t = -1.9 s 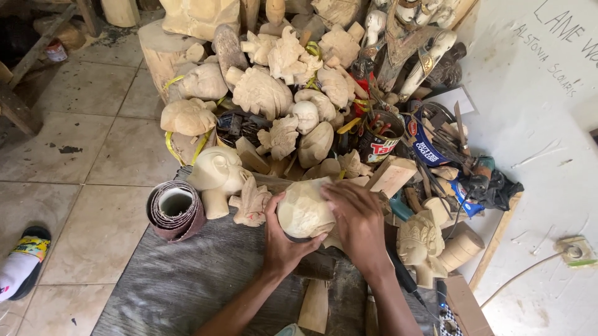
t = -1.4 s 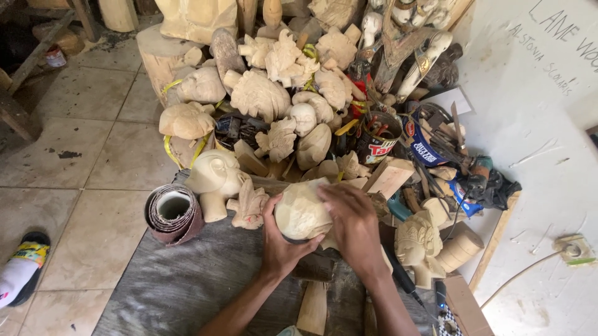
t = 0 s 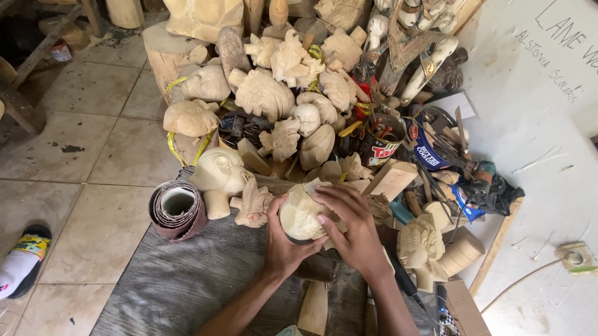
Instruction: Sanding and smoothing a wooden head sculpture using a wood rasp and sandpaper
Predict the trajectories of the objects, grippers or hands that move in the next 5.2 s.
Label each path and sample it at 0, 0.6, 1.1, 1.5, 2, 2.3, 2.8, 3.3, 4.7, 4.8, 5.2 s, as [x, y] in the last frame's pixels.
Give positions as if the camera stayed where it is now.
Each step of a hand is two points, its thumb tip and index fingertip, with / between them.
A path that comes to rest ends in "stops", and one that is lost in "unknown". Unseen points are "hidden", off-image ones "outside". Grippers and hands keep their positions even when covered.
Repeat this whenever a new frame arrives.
faceted pale wooden head sculpture: [303, 214] [312, 214] [312, 214] [313, 216] stops
small folded piece of sandpaper: [315, 189] [335, 194] [330, 197] [330, 198] [332, 196] [334, 196] [322, 200] [335, 201] [342, 199] [339, 206] [343, 201]
right hand: [315, 218]/[314, 196] [341, 218]/[337, 199] [336, 219]/[333, 198] [344, 218]/[337, 199] [343, 215]/[339, 197] [346, 217]/[340, 198] [338, 215]/[326, 205] [351, 222]/[336, 208] [355, 216]/[346, 203] [348, 228]/[342, 210] [357, 223]/[348, 204]

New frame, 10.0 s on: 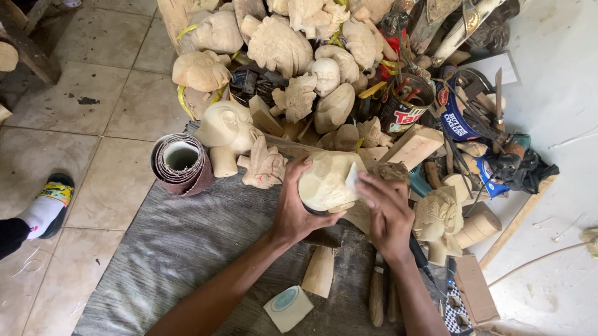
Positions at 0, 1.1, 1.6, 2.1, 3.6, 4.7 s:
small folded piece of sandpaper: [353, 177] [357, 175] [354, 179] [347, 183] [343, 189] [361, 171]
right hand: [370, 194]/[357, 183] [368, 190]/[357, 182] [364, 193]/[354, 186] [358, 199]/[346, 193] [353, 202]/[343, 199] [372, 187]/[361, 181]

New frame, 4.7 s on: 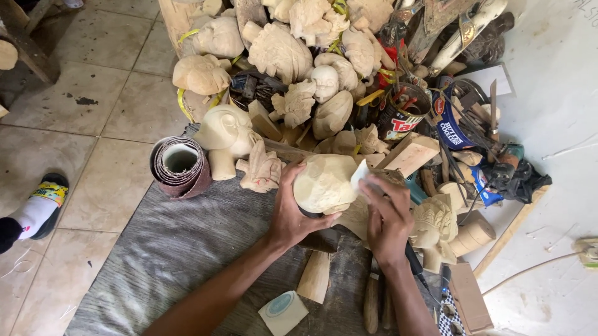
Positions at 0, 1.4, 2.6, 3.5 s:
small folded piece of sandpaper: [360, 175] [350, 186] [360, 174] [346, 189]
right hand: [371, 192]/[359, 186] [354, 200]/[347, 194] [370, 191]/[359, 184] [356, 202]/[345, 197]

